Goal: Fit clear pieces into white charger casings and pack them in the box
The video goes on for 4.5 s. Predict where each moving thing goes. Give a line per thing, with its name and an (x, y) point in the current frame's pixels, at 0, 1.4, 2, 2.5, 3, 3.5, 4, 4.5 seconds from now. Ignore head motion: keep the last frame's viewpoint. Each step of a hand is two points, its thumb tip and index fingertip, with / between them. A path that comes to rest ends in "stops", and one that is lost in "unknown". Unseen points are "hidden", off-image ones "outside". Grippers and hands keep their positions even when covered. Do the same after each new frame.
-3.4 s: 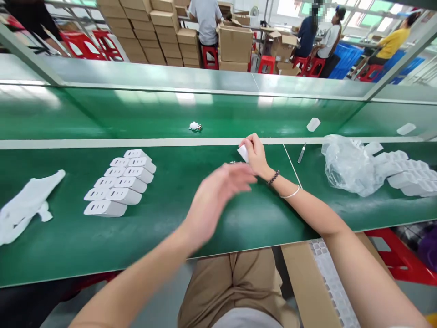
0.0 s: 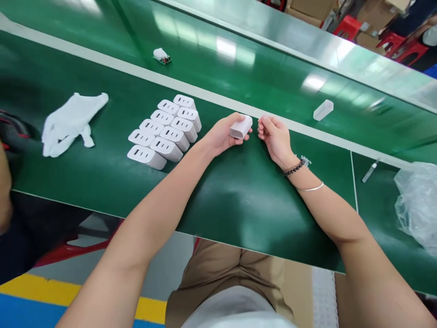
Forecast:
white charger casing: (240, 128) (226, 123) (239, 134) (239, 133) (239, 137) (245, 137) hidden hidden
left hand: (246, 120)/(250, 124) (234, 109)/(235, 115) (247, 124)/(247, 131) (248, 123)/(249, 131) (252, 123)/(243, 130) (266, 129)/(253, 128) unknown
right hand: (261, 114)/(259, 126) (251, 133)/(251, 138) (252, 125)/(250, 130) (252, 125)/(250, 131) (248, 131)/(251, 130) (265, 137)/(260, 129) unknown

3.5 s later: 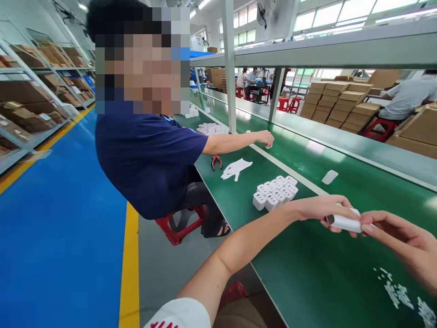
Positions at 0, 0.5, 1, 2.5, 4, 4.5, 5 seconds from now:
white charger casing: (345, 221) (365, 282) hidden (323, 325) (289, 316) (291, 301) (303, 297)
left hand: (372, 224)/(355, 219) outside/(384, 276) unknown
right hand: (366, 230)/(361, 223) (414, 314)/(406, 301) unknown

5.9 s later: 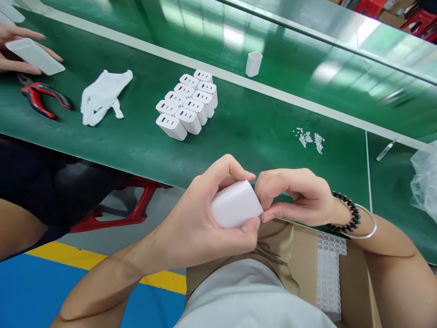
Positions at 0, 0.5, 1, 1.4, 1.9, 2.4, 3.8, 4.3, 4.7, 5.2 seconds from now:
white charger casing: (236, 205) (236, 203) (234, 199) (238, 178) (240, 176) (241, 149) (226, 179) (219, 169) (223, 152) (219, 155)
left hand: (262, 225)/(249, 188) (259, 224)/(249, 188) (256, 216)/(246, 185) (252, 201)/(242, 173) (250, 200)/(242, 172) (267, 173)/(253, 143) unknown
right hand: (264, 225)/(268, 217) (263, 221)/(265, 215) (258, 214)/(262, 208) (246, 188)/(253, 187) (248, 188)/(251, 185) (259, 160)/(263, 159) (300, 176)/(275, 192) (274, 172)/(262, 184) (236, 153)/(236, 158) (233, 159)/(235, 164)

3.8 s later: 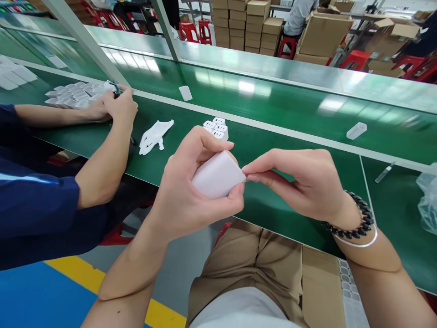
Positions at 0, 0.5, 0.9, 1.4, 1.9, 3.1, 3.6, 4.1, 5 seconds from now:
white charger casing: (218, 176) (219, 176) (229, 172) (226, 175) stops
left hand: (244, 191)/(234, 156) (239, 187)/(228, 160) (240, 175)/(232, 169) (236, 180)/(229, 172) stops
right hand: (256, 175)/(245, 185) (250, 177)/(244, 186) (238, 173)/(238, 177) (236, 178)/(237, 181) (238, 178)/(238, 182) (240, 181)/(240, 187) stops

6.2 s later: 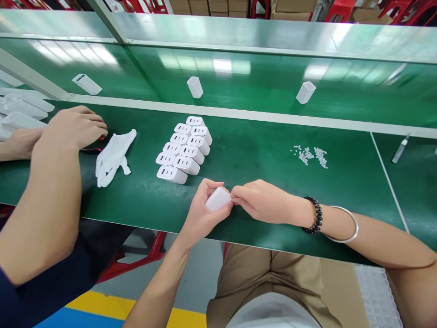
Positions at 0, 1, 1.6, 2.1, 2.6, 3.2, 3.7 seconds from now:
white charger casing: (218, 200) (219, 201) (218, 198) (218, 202) (220, 203) (218, 198) (242, 286)
left hand: (233, 202)/(222, 189) (235, 206)/(225, 192) (235, 204)/(222, 188) (235, 209)/(222, 191) (235, 211)/(224, 193) (231, 203)/(220, 187) (235, 301)/(242, 262)
right hand: (238, 199)/(239, 206) (238, 201)/(239, 209) (237, 196)/(233, 207) (233, 203)/(237, 207) (234, 204)/(239, 208) (232, 203)/(224, 194) outside/(240, 277)

